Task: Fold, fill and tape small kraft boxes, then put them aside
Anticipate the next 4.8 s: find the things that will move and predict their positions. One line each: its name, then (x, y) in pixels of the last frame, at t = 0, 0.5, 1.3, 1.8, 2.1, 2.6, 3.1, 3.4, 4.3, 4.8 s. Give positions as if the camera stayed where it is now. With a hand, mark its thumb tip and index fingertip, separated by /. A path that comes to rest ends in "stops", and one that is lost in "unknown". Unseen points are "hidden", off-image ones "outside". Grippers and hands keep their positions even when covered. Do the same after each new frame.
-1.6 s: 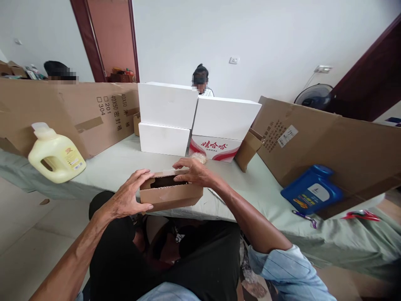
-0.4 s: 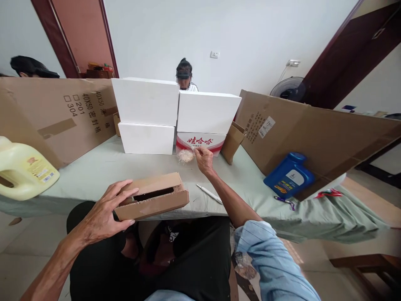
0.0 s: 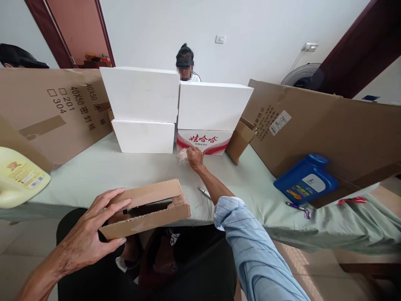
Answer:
small kraft box: (145, 210) (147, 208) (143, 229) (141, 228) (140, 227) (146, 226) (144, 225) (147, 214) (346, 217) (312, 167)
left hand: (119, 228)/(131, 200) (121, 227)/(131, 199) (118, 214)/(121, 185) (121, 196)/(119, 201) (134, 206)/(123, 190) (116, 197)/(117, 184) (113, 195)/(117, 181) (106, 200)/(117, 184) (123, 181)/(117, 174) (133, 194)/(129, 194)
right hand: (189, 151)/(186, 153) (182, 165)/(183, 159) (177, 209)/(177, 180) (169, 214)/(172, 175) (163, 212)/(173, 174) (183, 211)/(177, 175) (178, 223)/(178, 187) (196, 223)/(186, 193) (270, 219)/(255, 212) (282, 182)/(276, 180)

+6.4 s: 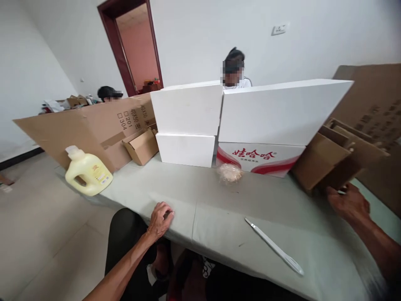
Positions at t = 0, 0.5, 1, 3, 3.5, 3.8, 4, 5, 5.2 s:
small kraft box: (354, 161) (344, 166) stops
small kraft box: (142, 147) (142, 147) (143, 147) hidden (196, 205) (183, 203) (190, 210) (198, 206) (203, 198)
left hand: (171, 212)/(172, 215) (154, 182)/(153, 175) (141, 154)/(135, 146) unknown
right hand: (327, 185)/(336, 184) (307, 216)/(307, 216) (301, 224)/(301, 226) (288, 224)/(284, 219) (213, 244)/(217, 209) (211, 244)/(224, 201) (216, 255)/(230, 203) (224, 235)/(237, 201) (230, 214)/(222, 213)

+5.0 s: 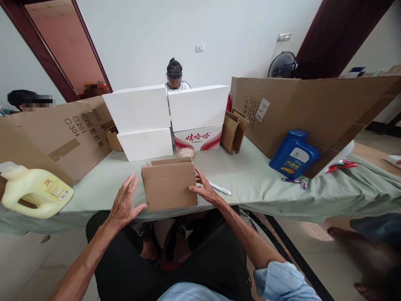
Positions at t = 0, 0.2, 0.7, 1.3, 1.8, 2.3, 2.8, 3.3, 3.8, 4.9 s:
small kraft box: (170, 184) (172, 176) (167, 184) (164, 182) (164, 185) (164, 185) (163, 185) (161, 185) (164, 185) (163, 179)
white utility knife: (220, 189) (218, 188) (213, 186) (206, 183) (174, 184) (156, 190) (153, 188) (198, 164) (220, 189) (220, 189)
left hand: (144, 200)/(138, 179) (140, 203)/(152, 189) (145, 207)/(139, 174) (149, 204)/(135, 183) (151, 206)/(138, 185) (154, 206)/(139, 184) (153, 206)/(140, 184) (149, 208)/(135, 185) (147, 202)/(138, 180) (154, 186)/(157, 181)
right hand: (188, 187)/(193, 167) (189, 173)/(186, 178) (189, 171)/(189, 185) (213, 189)/(214, 189) (187, 185)/(185, 187) (177, 189)/(173, 188) (178, 183)/(183, 188) (209, 165)/(210, 165) (202, 174)/(198, 171) (170, 183)/(168, 177)

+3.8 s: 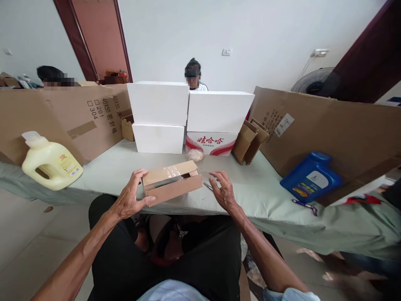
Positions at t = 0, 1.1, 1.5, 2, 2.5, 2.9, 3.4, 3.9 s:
small kraft box: (172, 182) (173, 176) (172, 173) (172, 172) (173, 173) (173, 173) (171, 177) (173, 186)
left hand: (154, 195)/(148, 172) (163, 181)/(167, 177) (166, 170)/(170, 171) (169, 164)/(173, 167) (169, 163)/(169, 169) (169, 169)/(168, 175) (155, 166)/(155, 172) (166, 155)/(163, 151)
right hand: (211, 179)/(207, 175) (178, 181)/(178, 175) (184, 169)/(180, 172) (184, 163)/(180, 167) (184, 161)/(181, 165) (184, 162)/(184, 168) (186, 171)/(187, 177) (188, 194)/(192, 197)

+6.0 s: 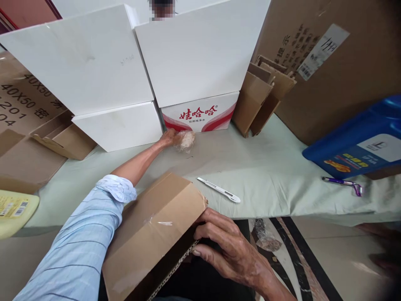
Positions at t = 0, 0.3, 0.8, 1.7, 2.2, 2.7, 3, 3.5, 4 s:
small kraft box: (154, 238) (151, 236) (135, 233) (124, 233) (123, 232) (124, 236) (120, 232) (116, 209) (114, 217)
left hand: (185, 132)/(181, 132) (171, 156)/(168, 154) (140, 225)/(144, 217) (120, 214)/(126, 226) (117, 210)/(114, 224) (120, 216)/(116, 224) (111, 213)/(113, 225) (91, 195)/(109, 188) (82, 234)/(88, 211)
right hand: (193, 246)/(195, 246) (187, 240)/(189, 241) (166, 231)/(170, 235) (155, 219)/(144, 196) (154, 218)/(142, 197) (156, 222)/(145, 202) (153, 218)/(143, 199) (147, 240)/(139, 236) (142, 240)/(148, 215)

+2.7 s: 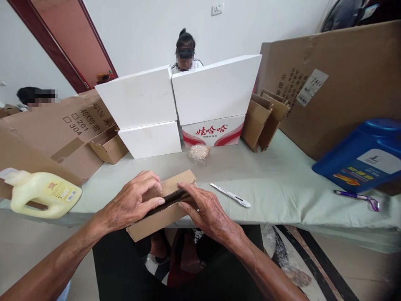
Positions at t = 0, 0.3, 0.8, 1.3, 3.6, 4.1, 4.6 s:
small kraft box: (161, 206) (159, 202) (153, 190) (150, 200) (310, 126) (289, 120) (289, 121)
left hand: (160, 192)/(156, 198) (155, 189)/(155, 197) (137, 180)/(146, 178) (128, 208)/(131, 194) (146, 206)/(146, 205) (148, 203)/(148, 205) (131, 178)/(130, 171)
right hand: (181, 203)/(175, 185) (179, 199)/(174, 183) (176, 212)/(171, 208) (170, 216)/(175, 199) (301, 135)/(315, 131) (294, 123)/(288, 134) unknown

